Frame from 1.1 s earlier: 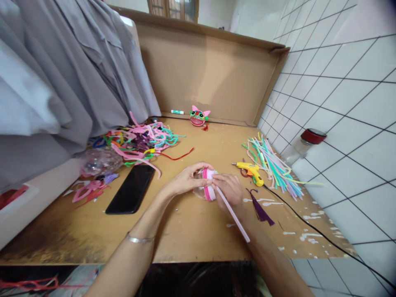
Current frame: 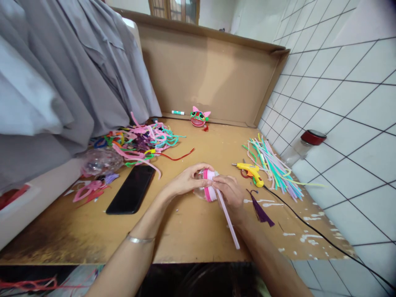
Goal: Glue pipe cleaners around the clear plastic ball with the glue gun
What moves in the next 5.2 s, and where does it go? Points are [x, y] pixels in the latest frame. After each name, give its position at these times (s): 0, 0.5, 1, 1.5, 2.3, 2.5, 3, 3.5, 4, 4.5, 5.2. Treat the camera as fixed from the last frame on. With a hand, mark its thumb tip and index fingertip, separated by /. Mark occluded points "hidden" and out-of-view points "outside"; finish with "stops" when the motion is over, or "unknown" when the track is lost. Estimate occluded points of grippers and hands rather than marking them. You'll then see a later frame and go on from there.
clear plastic ball with pink bands: [207, 185] [207, 184] [208, 185] [209, 186] [210, 184] [211, 184] [212, 183] [215, 182] [213, 178] [207, 178] [206, 178]
light pink pipe cleaner: [224, 208] [225, 207] [226, 207] [225, 208] [221, 208] [213, 207] [206, 181] [210, 177] [208, 168] [202, 171] [202, 172]
yellow glue gun: [252, 170] [252, 170] [252, 170] [252, 170] [252, 170] [252, 170] [252, 170] [265, 171] [259, 167] [239, 163] [234, 164]
left hand: [147, 184]/[147, 174] [146, 183]/[147, 174] [147, 182]/[150, 174] [144, 194]/[150, 171] [147, 201]/[153, 175] [145, 198]/[151, 174] [144, 188]/[144, 167] stops
right hand: [149, 189]/[143, 186] [149, 189]/[144, 186] [150, 186]/[146, 185] [151, 186]/[146, 187] [152, 186]/[146, 185] [153, 186]/[145, 183] [156, 180]/[150, 178] [181, 170]/[191, 171] [180, 170]/[191, 172] [172, 172]/[178, 167] [171, 173]/[176, 169]

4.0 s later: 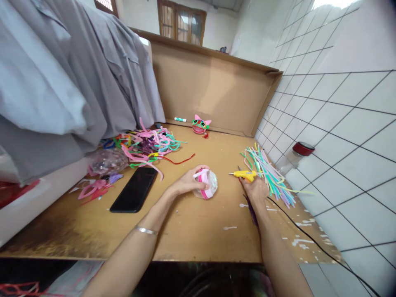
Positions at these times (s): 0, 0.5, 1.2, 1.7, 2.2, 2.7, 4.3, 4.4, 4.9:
light pink pipe cleaner: [202, 174] [196, 177] [196, 178] [197, 180] [196, 181] [196, 181] [199, 182] [199, 184] [202, 184]
yellow glue gun: [247, 176] [227, 170] [223, 171] [224, 171] [225, 171] [225, 172] [242, 169] [245, 170] [246, 177]
right hand: [177, 177]/[187, 179] [169, 177]/[174, 173] [169, 178]/[173, 175] [168, 178]/[172, 175] [168, 178]/[173, 175] [169, 178]/[173, 175] [179, 173]/[181, 172] [181, 173]/[183, 176] [180, 179]/[187, 179]

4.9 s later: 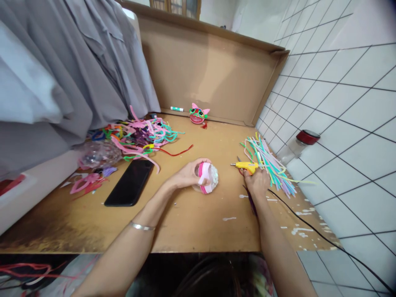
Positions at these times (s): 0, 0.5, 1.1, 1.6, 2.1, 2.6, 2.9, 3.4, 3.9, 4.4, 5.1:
clear plastic ball with pink bands: [207, 177] [201, 175] stops
light pink pipe cleaner: [204, 175] [206, 169] [217, 178] [216, 182] [215, 183] [215, 183] [215, 184] [214, 184] [214, 185] [204, 195] [205, 196]
yellow glue gun: [249, 167] [241, 166] stops
left hand: [142, 184]/[144, 167] [143, 183]/[145, 166] [140, 180]/[142, 163] [141, 181]/[142, 163] [141, 181]/[143, 163] [141, 179]/[141, 163] [140, 169]/[142, 164] [141, 170]/[143, 164] [141, 171]/[143, 165] [142, 174]/[145, 167] [141, 175]/[145, 167]
right hand: [180, 169]/[187, 169] [144, 173]/[136, 170] [152, 178]/[146, 176] [148, 180]/[144, 179] [147, 181]/[143, 181] [147, 181]/[141, 180] [146, 182]/[141, 180] [146, 182]/[141, 181] [145, 182]/[141, 182] [148, 177]/[144, 163] [148, 179]/[141, 169]

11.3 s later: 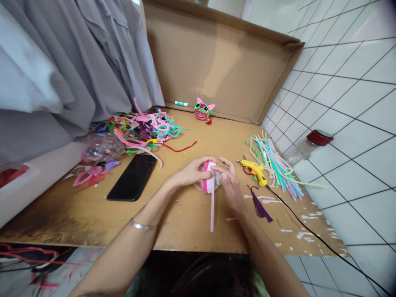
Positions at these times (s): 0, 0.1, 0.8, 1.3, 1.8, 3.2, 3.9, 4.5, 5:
light pink pipe cleaner: [213, 199] [212, 199] [213, 200] [213, 200] [213, 200] [212, 200] [214, 195] [218, 194] [222, 188]
left hand: [146, 176]/[150, 167] [147, 175]/[150, 167] [146, 176]/[150, 166] [147, 176]/[150, 166] [147, 176]/[150, 166] [146, 176]/[151, 166] [146, 170]/[147, 162] [146, 169]/[147, 161] [141, 172]/[146, 158]
right hand: [156, 175]/[144, 168] [156, 174]/[145, 165] [155, 172]/[145, 163] [156, 173]/[146, 164] [155, 172]/[145, 164] [155, 173]/[145, 166] [147, 186]/[142, 181] [147, 181]/[141, 183] [149, 179]/[145, 177]

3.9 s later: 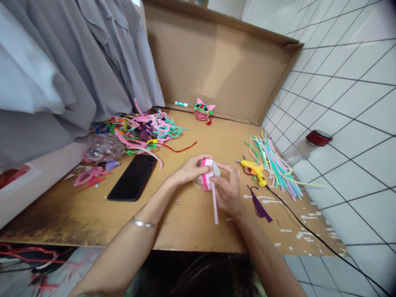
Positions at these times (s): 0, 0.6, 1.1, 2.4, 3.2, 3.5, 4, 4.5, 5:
clear plastic ball with pink bands: [207, 174] [208, 175] [210, 173] [214, 174] [218, 179] [219, 186] [215, 191] [216, 188] [214, 179]
light pink pipe cleaner: [214, 195] [217, 194] [222, 188] [222, 182] [212, 156] [220, 163] [229, 181] [237, 179] [237, 180]
left hand: [146, 170]/[147, 163] [146, 169]/[147, 162] [142, 172]/[146, 158] [150, 188]/[150, 161] [151, 181]/[151, 163] [151, 183]/[153, 168] [151, 189]/[155, 174] [151, 188]/[155, 174] [147, 185]/[151, 165]
right hand: [147, 186]/[142, 181] [147, 181]/[141, 183] [149, 179]/[145, 177] [156, 176]/[151, 168] [162, 169]/[157, 165] [163, 168]/[160, 163] [157, 175]/[152, 171] [162, 175]/[157, 173] [159, 174]/[153, 172]

